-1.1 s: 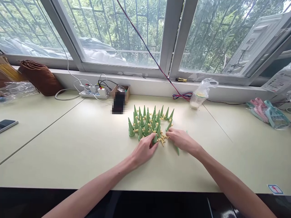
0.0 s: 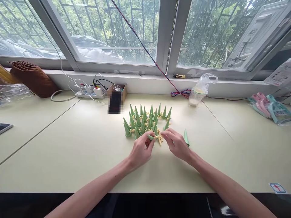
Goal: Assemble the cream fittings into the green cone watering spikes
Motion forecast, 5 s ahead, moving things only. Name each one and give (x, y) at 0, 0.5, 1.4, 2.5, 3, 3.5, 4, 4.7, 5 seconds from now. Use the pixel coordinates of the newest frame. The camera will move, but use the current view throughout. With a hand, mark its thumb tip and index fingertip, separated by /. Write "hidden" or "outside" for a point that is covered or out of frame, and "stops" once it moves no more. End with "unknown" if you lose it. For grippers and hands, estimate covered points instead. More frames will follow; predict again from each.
left hand: (155, 140)/(155, 136) (155, 139)/(155, 136) (156, 141)/(157, 139) (156, 142)/(158, 141) stops
right hand: (165, 136)/(160, 137) (164, 136)/(160, 136) (162, 139)/(159, 139) (159, 141)/(158, 140) (160, 139)/(160, 144) (160, 140)/(160, 143) stops

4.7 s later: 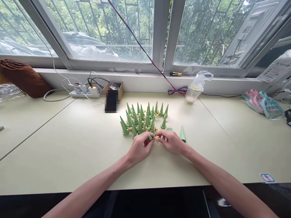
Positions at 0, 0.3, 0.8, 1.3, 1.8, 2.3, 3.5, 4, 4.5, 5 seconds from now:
right hand: (157, 138)/(156, 139) (157, 138)/(157, 139) (157, 137)/(161, 142) (158, 139)/(158, 140) (158, 139)/(160, 142) (157, 138)/(159, 143) (156, 140)/(159, 144) (156, 140)/(160, 145) stops

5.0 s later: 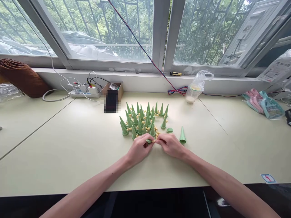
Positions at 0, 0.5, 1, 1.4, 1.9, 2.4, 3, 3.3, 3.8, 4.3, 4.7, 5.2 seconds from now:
green cone watering spike: (149, 141) (148, 142) (147, 142) (146, 143) (146, 143) (145, 144) (149, 142) (151, 142) (139, 145) (124, 137) (127, 135) (128, 134)
small cream valve fitting: (155, 141) (155, 141) (155, 141) (154, 142) (155, 143) (154, 143) (157, 140) (158, 141) (148, 142) hidden hidden hidden
left hand: (154, 142)/(154, 143) (154, 142)/(154, 143) (154, 142)/(154, 144) (155, 144)/(154, 144) (156, 144)/(154, 145) (156, 143)/(154, 145) (156, 142)/(156, 140) (156, 144)/(157, 143) (144, 146)/(146, 144) (130, 138)/(127, 140) (131, 139)/(128, 137) (130, 137)/(128, 136)
right hand: (156, 140)/(162, 145) (156, 140)/(161, 146) (157, 141)/(161, 147) (157, 141)/(163, 148) (157, 142)/(164, 149) (157, 141)/(163, 148) (161, 132)/(166, 141) (161, 132)/(164, 138) (160, 133)/(169, 141) (158, 135)/(167, 142) stops

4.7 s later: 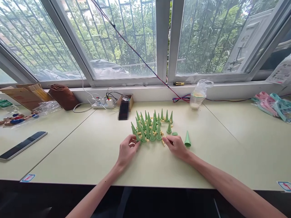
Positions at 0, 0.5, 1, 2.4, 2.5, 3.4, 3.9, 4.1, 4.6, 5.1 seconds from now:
green cone watering spike: (175, 134) (175, 134) hidden (178, 143) (179, 143) (161, 140) (161, 146) (163, 144) (165, 146) (161, 141)
left hand: (141, 141)/(139, 140) (140, 140)/(138, 139) (158, 149)/(155, 153) (165, 148)/(172, 149) (165, 148)/(172, 148) (162, 142)/(164, 141) (163, 142)/(159, 147) (165, 146)/(163, 147) (167, 151)/(166, 149) (164, 138)/(163, 140)
right hand: (163, 138)/(173, 145) (164, 138)/(173, 145) (169, 132)/(170, 136) (175, 136)/(173, 136) (175, 136)/(174, 137) (166, 133)/(166, 136) (168, 137)/(164, 137) (168, 138)/(165, 139) (174, 141)/(166, 137) (169, 136)/(162, 133)

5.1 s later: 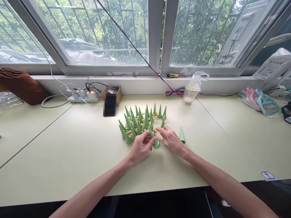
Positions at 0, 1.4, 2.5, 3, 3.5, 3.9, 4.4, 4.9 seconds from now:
green cone watering spike: (155, 140) (151, 138) (151, 137) (152, 137) (150, 136) (151, 136) stops
small cream valve fitting: (156, 131) (156, 137) stops
left hand: (157, 138)/(156, 139) (153, 133)/(152, 137) (154, 137)/(153, 137) (157, 139)/(156, 136) (155, 138)/(154, 134) (155, 140)/(155, 135) (155, 142)/(155, 137) (156, 142)/(156, 138)
right hand: (162, 134)/(155, 131) (156, 137)/(156, 138) (155, 137)/(158, 140) (157, 135)/(157, 138) (157, 136)/(157, 137) (157, 135)/(158, 138) (157, 136)/(160, 141) (157, 135)/(164, 143)

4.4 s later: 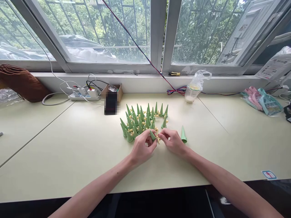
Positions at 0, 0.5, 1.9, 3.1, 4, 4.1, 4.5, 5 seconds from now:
right hand: (158, 134)/(162, 140) (158, 134)/(166, 141) (159, 134)/(166, 141) (158, 135)/(165, 142) (159, 133)/(164, 142) (159, 133)/(164, 142) (159, 133)/(164, 143) (157, 136)/(155, 135)

